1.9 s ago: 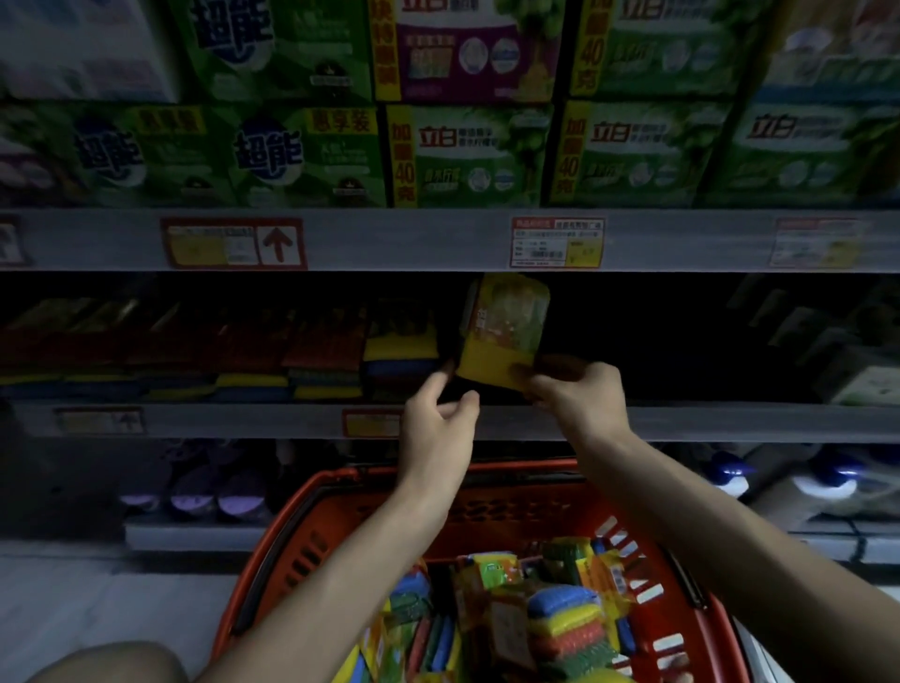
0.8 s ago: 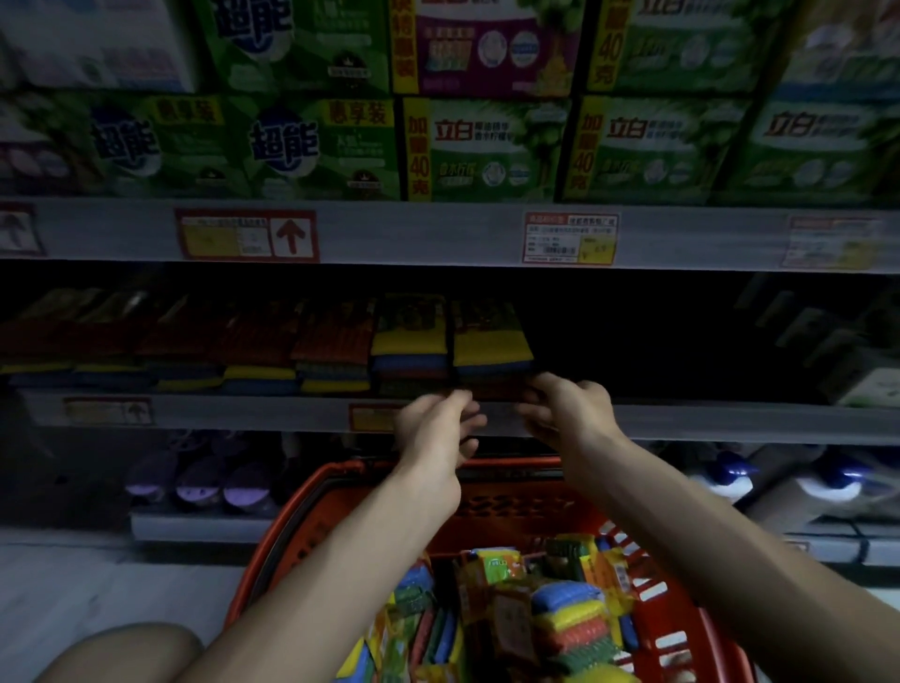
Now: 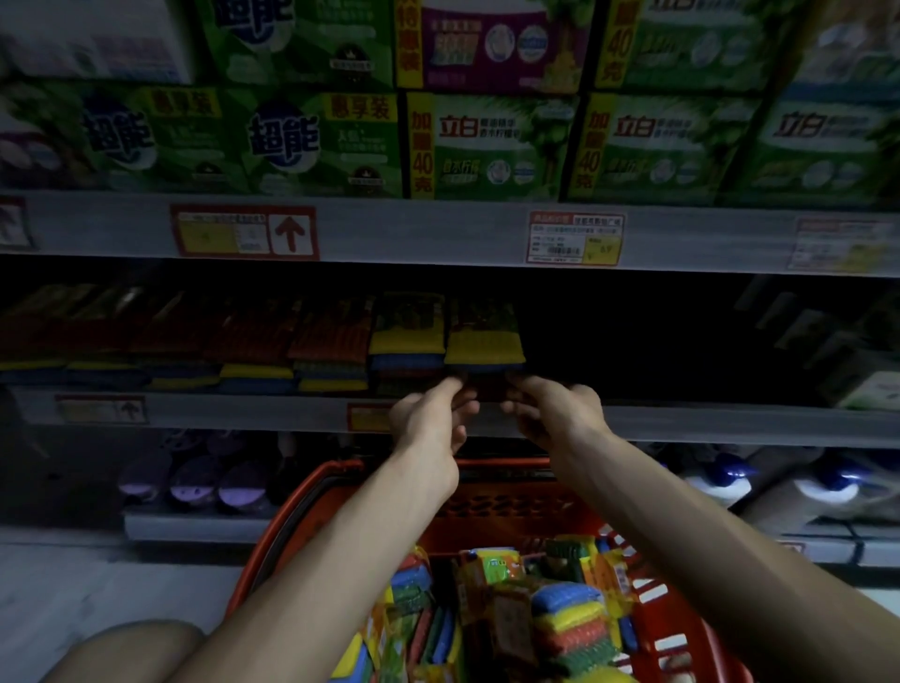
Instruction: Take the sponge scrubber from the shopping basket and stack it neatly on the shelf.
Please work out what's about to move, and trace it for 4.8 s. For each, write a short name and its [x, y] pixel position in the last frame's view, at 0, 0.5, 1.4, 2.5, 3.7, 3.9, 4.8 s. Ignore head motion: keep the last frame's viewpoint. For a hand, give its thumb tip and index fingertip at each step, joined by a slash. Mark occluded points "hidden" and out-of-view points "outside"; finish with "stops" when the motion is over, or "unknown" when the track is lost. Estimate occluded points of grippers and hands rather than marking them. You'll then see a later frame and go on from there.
green-topped multicolour sponge pack: [555, 627] [555, 627] [555, 627] [495, 611] [470, 613] [466, 603] [478, 540]
green and red faced sponge pack: [579, 559] [579, 559] [579, 559] [579, 559] [559, 587] [549, 595] [594, 582]
left hand: [459, 381]/[460, 386] [459, 382]/[458, 387] [451, 616]/[467, 589] outside/[463, 543] outside/[462, 555] [434, 670]/[456, 547] [509, 565]/[470, 501]
right hand: [514, 377]/[515, 385] [510, 378]/[510, 389] [607, 639]/[597, 619] [537, 648]/[514, 555] [545, 614]/[579, 557] [541, 636]/[570, 562] [559, 612]/[581, 477]

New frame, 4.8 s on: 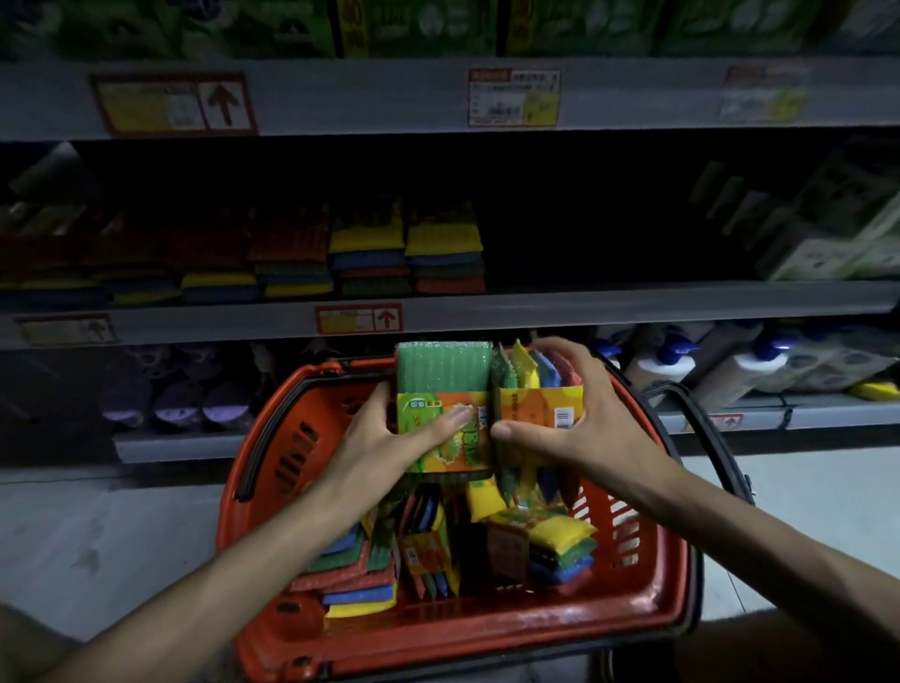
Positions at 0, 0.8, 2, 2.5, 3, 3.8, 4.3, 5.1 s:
green-topped multicolour sponge pack: [444, 408] [523, 344] [606, 306] [588, 312] [577, 283] [556, 221] [533, 226] [526, 236]
green and red faced sponge pack: [539, 415] [641, 399] [776, 404] [746, 415] [699, 409] [596, 333] [586, 327] [654, 349]
left hand: [467, 413]/[434, 376] [541, 402]/[488, 324] [583, 306]/[555, 279] [612, 290]/[538, 269] [584, 260]/[516, 217] [524, 266]/[519, 272] [504, 269]/[505, 271] [491, 266]/[488, 275]
right hand: [507, 436]/[531, 341] [641, 338]/[630, 328] [678, 322]/[637, 288] [641, 325]/[648, 309] [625, 323]/[630, 333] [577, 263]/[575, 276] [569, 259]/[570, 282] [607, 279]/[607, 287]

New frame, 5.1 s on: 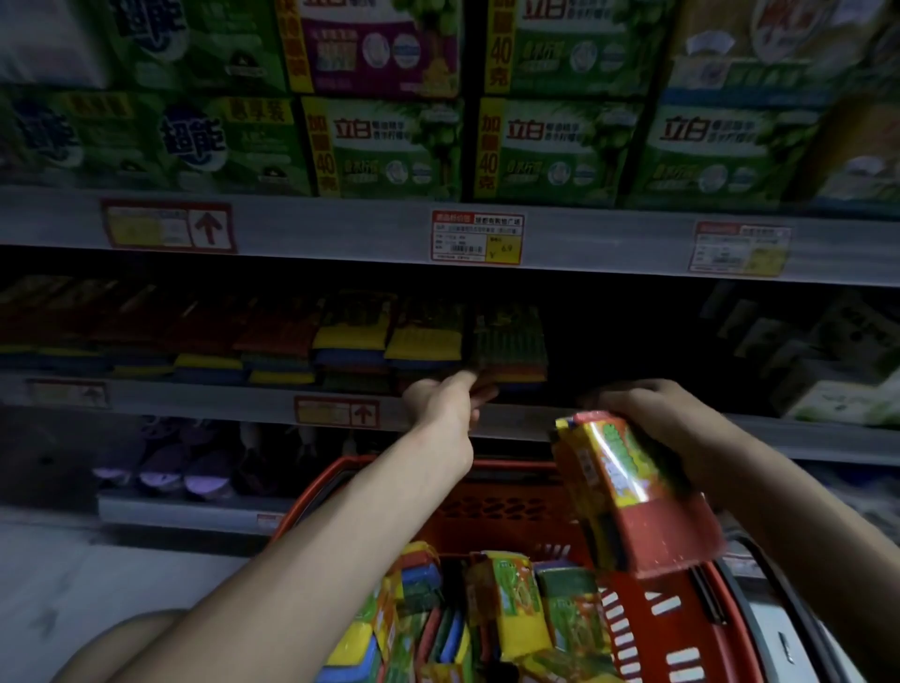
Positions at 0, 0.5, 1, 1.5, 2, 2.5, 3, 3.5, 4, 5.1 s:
green and red faced sponge pack: [633, 493] [596, 518] [586, 511] [584, 533] [577, 496] [584, 496] [584, 496] [586, 497] [587, 489] [595, 474]
left hand: [472, 373]/[469, 381] [466, 374]/[465, 381] [468, 373]/[469, 379] [416, 398]/[422, 399] [406, 381]/[404, 385] [408, 380]/[408, 383] [350, 373]/[354, 370] [347, 369]/[347, 373] [352, 373]/[355, 375] [611, 486]/[586, 451]
right hand: [588, 403]/[589, 410] [540, 421]/[552, 379] [531, 416]/[548, 385] [529, 423]/[532, 399] [561, 392]/[558, 380] [568, 394]/[566, 379] [570, 393]/[570, 379] [572, 395]/[570, 381] [586, 385]/[580, 379] [646, 462]/[651, 410]

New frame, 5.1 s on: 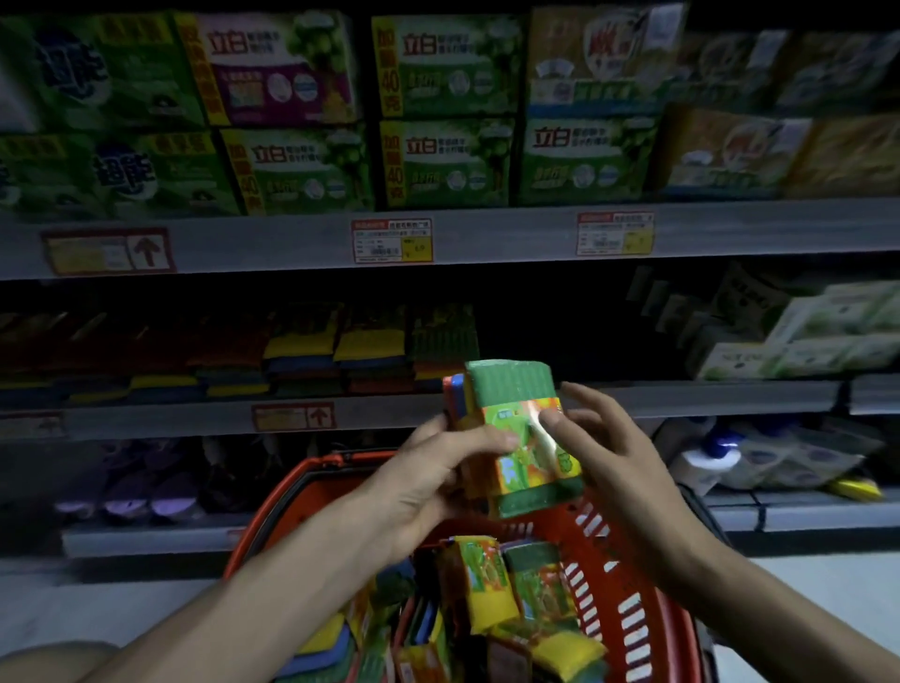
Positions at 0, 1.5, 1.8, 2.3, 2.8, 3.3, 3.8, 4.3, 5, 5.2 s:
green and red faced sponge pack: [513, 437] [517, 416] [508, 415] [527, 448] [570, 420] [543, 424] [576, 355] [548, 327] [517, 337] [517, 339]
left hand: [523, 443]/[511, 421] [545, 393]/[520, 402] [536, 391]/[508, 402] [533, 409]/[556, 445] [524, 404]/[523, 406] [534, 382]/[524, 377] [530, 390]/[520, 380] [511, 380]/[494, 345] [496, 383]/[501, 367] [482, 385]/[487, 379]
right hand: [545, 417]/[559, 377] [512, 488]/[536, 405] [509, 485]/[532, 402] [539, 551]/[563, 356] [547, 462]/[605, 348] [558, 482]/[566, 391] [564, 387]/[581, 380] [541, 360]/[563, 357] [555, 352]/[552, 368] [566, 361]/[562, 360]

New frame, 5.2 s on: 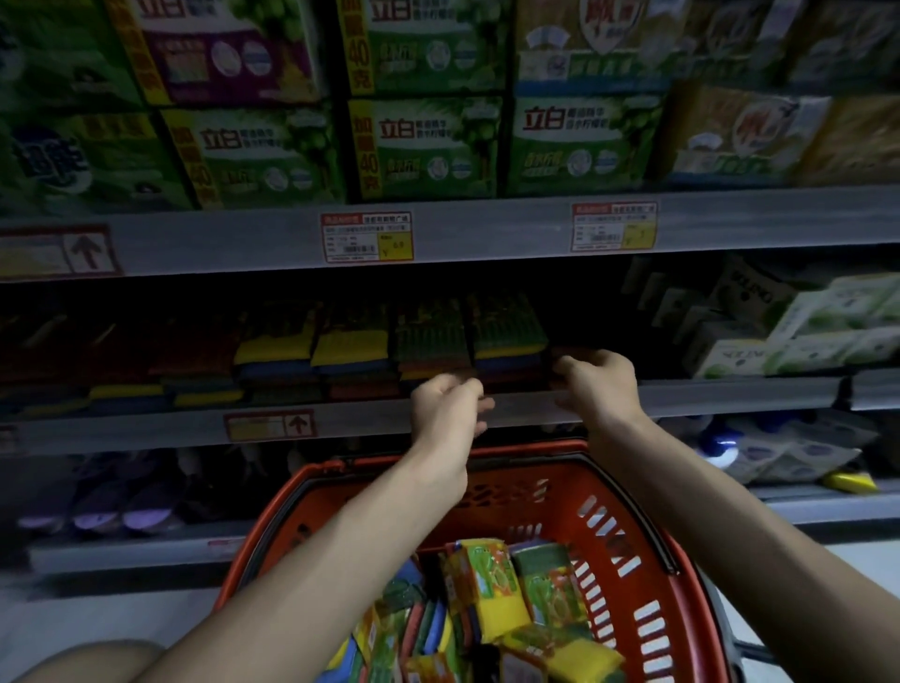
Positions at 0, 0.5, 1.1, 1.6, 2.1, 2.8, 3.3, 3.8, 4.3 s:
yellow-topped multicolour sponge pack: [349, 652] [349, 652] [349, 652] [349, 652] [349, 652] [349, 652] [349, 652] [349, 652] [327, 669]
yellow-topped multicolour sponge pack: [561, 656] [561, 656] [561, 656] [561, 656] [561, 656] [561, 656] [561, 656] [561, 656] [542, 681]
left hand: [471, 390]/[476, 383] [482, 383]/[484, 389] [481, 383]/[481, 388] [482, 384]/[479, 390] [426, 388]/[430, 397] [430, 386]/[432, 394] [467, 434]/[479, 443] [394, 621]/[385, 572] outside/[346, 584]
right hand: [559, 362]/[556, 360] [527, 369]/[525, 380] [518, 375]/[522, 382] [523, 378]/[529, 382] [523, 379]/[525, 386] [525, 383]/[530, 389] [524, 424]/[525, 438] [543, 655]/[565, 610] outside/[563, 635]

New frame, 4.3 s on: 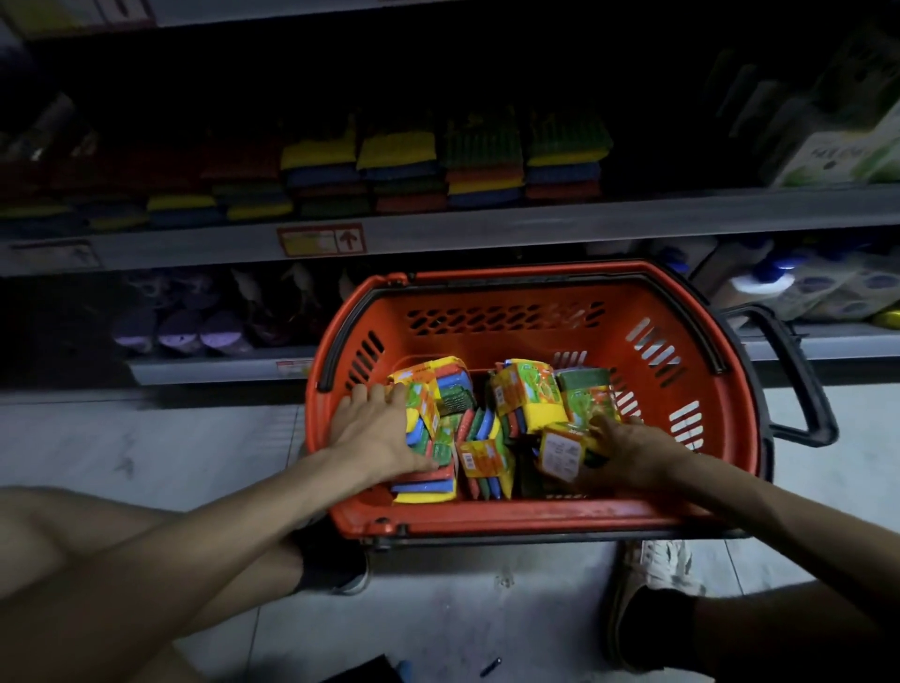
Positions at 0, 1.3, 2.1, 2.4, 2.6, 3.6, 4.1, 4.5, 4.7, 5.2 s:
yellow-topped multicolour sponge pack: [397, 430] [471, 396] [619, 209] [597, 212] [593, 214] [727, 181] [694, 160] [799, 109] [750, 105] [720, 84]
yellow-topped multicolour sponge pack: [574, 456] [526, 437] [658, 241] [678, 231] [674, 247] [802, 309] [805, 353] [734, 322] [717, 290] [699, 253]
left hand: [443, 464]/[403, 384] [478, 425]/[435, 380] [632, 233]/[597, 226] [626, 227]/[561, 223] [622, 227]/[549, 229] [738, 158]/[681, 190] [711, 137]/[648, 173] [774, 159]/[702, 130] [722, 154]/[660, 129] [650, 155]/[656, 140]
right hand: [567, 483]/[594, 429] [541, 483]/[542, 382] [750, 177]/[746, 154] [748, 187]/[698, 183] [730, 211]/[710, 173] [865, 191]/[837, 156] [818, 210]/[773, 233] [763, 196]/[738, 222] [742, 176]/[726, 198] [724, 146]/[706, 164]

